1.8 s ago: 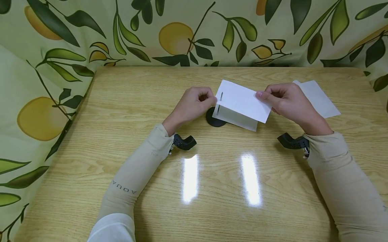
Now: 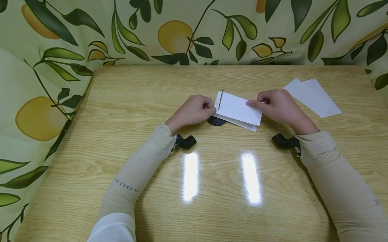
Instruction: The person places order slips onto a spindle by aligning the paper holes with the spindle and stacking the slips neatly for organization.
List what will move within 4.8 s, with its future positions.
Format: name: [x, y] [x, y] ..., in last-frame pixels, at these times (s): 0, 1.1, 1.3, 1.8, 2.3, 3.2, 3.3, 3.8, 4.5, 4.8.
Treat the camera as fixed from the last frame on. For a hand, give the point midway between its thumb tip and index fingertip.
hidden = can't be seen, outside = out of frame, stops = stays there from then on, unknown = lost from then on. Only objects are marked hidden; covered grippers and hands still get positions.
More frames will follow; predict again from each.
left hand: [213, 111] [214, 114] [213, 115] [212, 114] [214, 107] [222, 112] stops
right hand: [257, 106] [255, 111] [255, 112] [258, 110] [266, 105] [296, 87] [300, 86] [311, 85] [321, 82] [326, 82]

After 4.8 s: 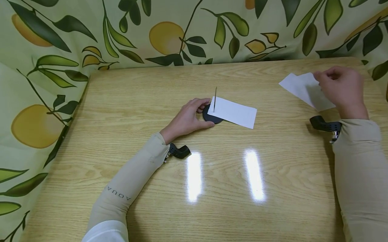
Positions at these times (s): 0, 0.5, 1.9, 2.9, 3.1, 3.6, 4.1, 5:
right hand: [321, 76] [319, 82] [322, 86] [320, 87] [321, 86] [321, 86] [321, 86] [318, 86]

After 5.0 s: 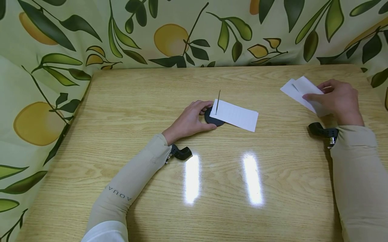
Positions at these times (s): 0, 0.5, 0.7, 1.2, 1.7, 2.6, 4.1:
white paper order slip: [314, 94] [315, 94] [314, 95] [314, 94] [312, 92] [301, 89] [275, 90]
right hand: [318, 91] [323, 88] [323, 88] [326, 87] [323, 84] [311, 79] [285, 83]

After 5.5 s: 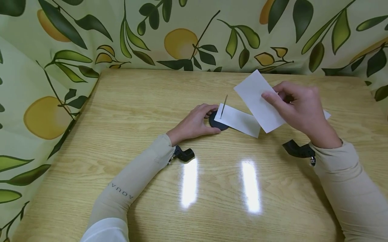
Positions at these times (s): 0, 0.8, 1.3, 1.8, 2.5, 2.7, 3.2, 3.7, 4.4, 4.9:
white paper order slip: [261, 101] [259, 106] [257, 110] [259, 88] [257, 92] [257, 93] [256, 93] stops
left hand: [222, 118] [218, 89] [230, 101] [226, 90] [225, 95] stops
right hand: [272, 97] [270, 103] [266, 107] [287, 95] [284, 91] [283, 91] [281, 91] [279, 92] [278, 95] [278, 96]

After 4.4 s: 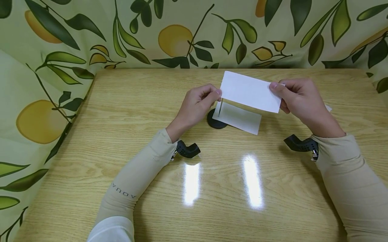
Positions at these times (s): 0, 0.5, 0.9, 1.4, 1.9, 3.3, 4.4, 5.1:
white paper order slip: [252, 91] [251, 93] [250, 94] [250, 94] [249, 96] [244, 105] [242, 108] [240, 113]
left hand: [222, 95] [222, 96] [222, 96] [221, 97] [221, 99] [218, 108] [216, 113] [214, 116]
right hand: [276, 91] [276, 92] [275, 93] [277, 95] [274, 96] [265, 104] [262, 110] [262, 114]

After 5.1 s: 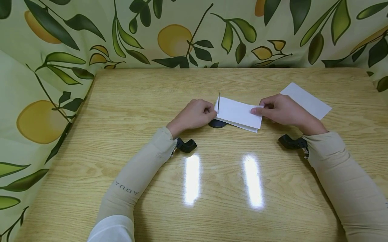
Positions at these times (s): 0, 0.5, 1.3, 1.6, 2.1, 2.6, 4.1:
left hand: [213, 115] [214, 117] [213, 118] [212, 117] [215, 108] [220, 111] [220, 115]
right hand: [262, 113] [261, 114] [260, 117] [263, 116] [280, 104] [300, 93] [309, 96]

